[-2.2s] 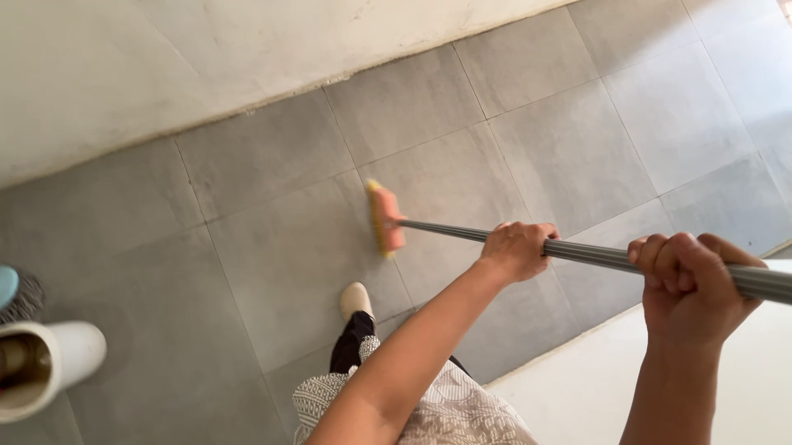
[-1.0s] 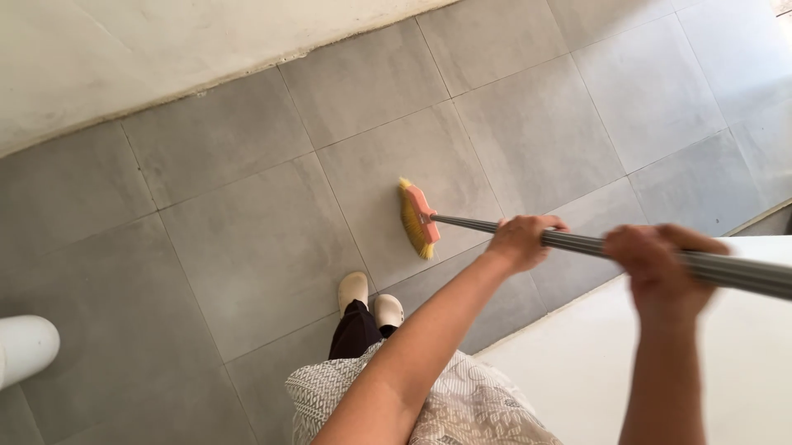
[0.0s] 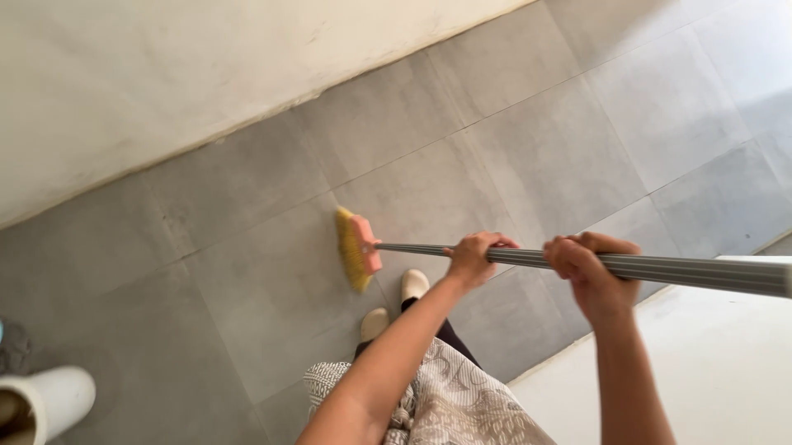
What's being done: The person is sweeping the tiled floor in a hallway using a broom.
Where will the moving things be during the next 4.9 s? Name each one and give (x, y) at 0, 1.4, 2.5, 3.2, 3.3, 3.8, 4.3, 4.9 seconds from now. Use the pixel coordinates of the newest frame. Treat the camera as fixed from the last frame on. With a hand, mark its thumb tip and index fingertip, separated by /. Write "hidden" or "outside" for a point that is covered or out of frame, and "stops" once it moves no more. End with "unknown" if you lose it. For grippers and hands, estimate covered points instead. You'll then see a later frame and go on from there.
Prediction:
broom with grey handle and pink head: (436, 250) (395, 124) (280, 83) outside outside outside outside outside
left hand: (497, 254)/(515, 250) (452, 134)/(467, 125) (333, 102)/(344, 98) outside outside (345, 8)/(339, 3) outside outside
right hand: (565, 244)/(579, 275) (505, 53)/(506, 84) (362, 31)/(370, 45) outside outside outside outside outside

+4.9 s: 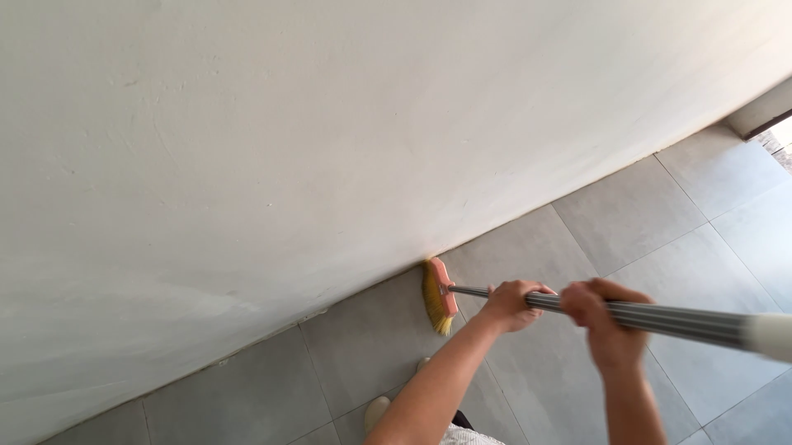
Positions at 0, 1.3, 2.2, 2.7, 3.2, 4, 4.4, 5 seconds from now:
broom with grey handle and pink head: (479, 292) (499, 278) (593, 306) outside (570, 431) outside outside outside
left hand: (543, 299)/(555, 294) (545, 300)/(561, 298) (621, 400)/(649, 388) outside (542, 429)/(538, 424) outside outside outside
right hand: (580, 288)/(579, 312) (647, 259)/(661, 293) outside outside outside outside outside outside

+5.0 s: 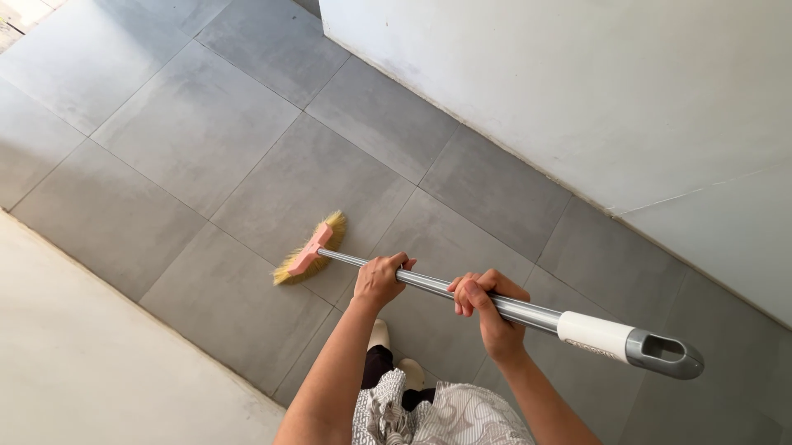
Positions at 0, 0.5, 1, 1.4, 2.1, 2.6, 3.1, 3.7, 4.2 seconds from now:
broom with grey handle and pink head: (354, 261) (444, 255) (495, 251) (353, 204) (664, 216) (480, 153) (386, 78) (348, 74) (230, 66)
left hand: (416, 260)/(405, 268) (514, 265)/(514, 264) (506, 268)/(499, 271) (414, 224)/(410, 225) (635, 245)/(628, 244) (532, 175)/(528, 180) (434, 111)/(444, 104) (420, 78)/(415, 88) (295, 78)/(301, 75)
right hand: (474, 279)/(481, 303) (614, 194)/(618, 235) (514, 208)/(518, 233) (471, 213)/(472, 236) outside (647, 106)/(649, 134) (526, 5)/(534, 33) outside outside

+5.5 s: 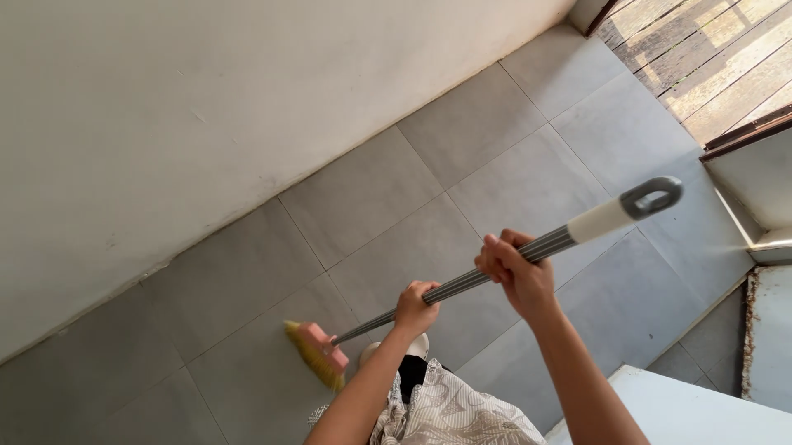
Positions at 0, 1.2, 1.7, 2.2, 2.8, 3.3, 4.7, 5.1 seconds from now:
broom with grey handle and pink head: (384, 319) (307, 255) (303, 237) (442, 108) (454, 73) (319, 147) (283, 114) (389, 22)
left hand: (438, 293)/(441, 291) (408, 244)/(392, 251) (372, 217)/(376, 205) (497, 117)/(509, 103) (550, 63)/(545, 54) (378, 138)/(377, 142) (339, 125)/(343, 122) (440, 39)/(448, 39)
right hand: (492, 238)/(511, 267) (485, 124)/(497, 169) (374, 155)/(393, 176) (509, 40)/(529, 67) outside (395, 59)/(411, 75) (356, 24)/(366, 39) outside

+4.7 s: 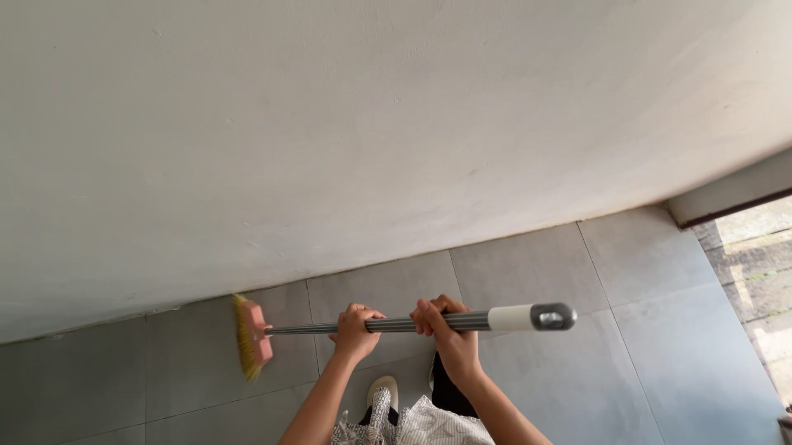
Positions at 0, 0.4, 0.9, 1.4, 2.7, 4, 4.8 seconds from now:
broom with grey handle and pink head: (322, 329) (472, 277) (640, 230) (610, 256) (601, 304) (731, 393) (560, 356)
left hand: (382, 323)/(387, 320) (523, 284)/(531, 286) (658, 268)/(677, 266) (708, 282)/(708, 276) (696, 339)/(704, 333) outside (589, 353)/(600, 351)
right hand: (433, 301)/(436, 323) (609, 252)/(618, 283) (743, 219)/(750, 253) outside outside outside (761, 385)/(768, 419)

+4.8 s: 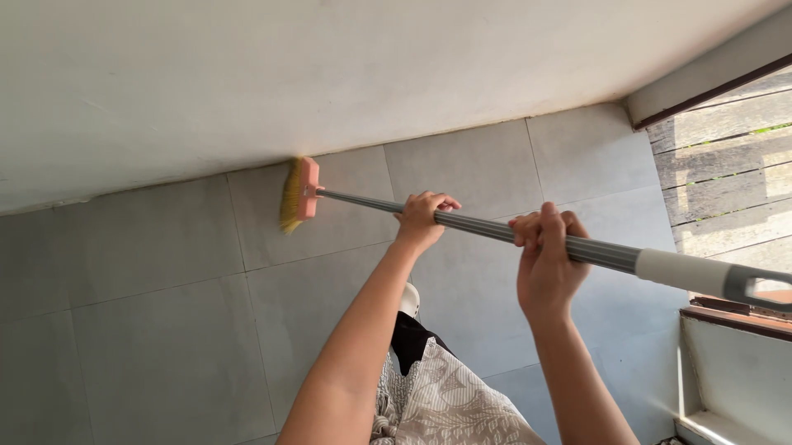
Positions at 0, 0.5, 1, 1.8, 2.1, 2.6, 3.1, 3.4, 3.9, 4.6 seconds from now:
broom with grey handle and pink head: (386, 205) (522, 209) (363, 359) (562, 374) (684, 379) outside outside outside outside outside
left hand: (444, 215)/(456, 213) (578, 243)/(601, 234) (472, 355)/(460, 349) (632, 378)/(629, 381) (755, 407)/(758, 402) outside outside outside outside (782, 440)/(775, 438)
right hand: (547, 211)/(545, 246) (766, 257)/(747, 310) (680, 390)/(641, 411) outside outside outside outside outside outside outside

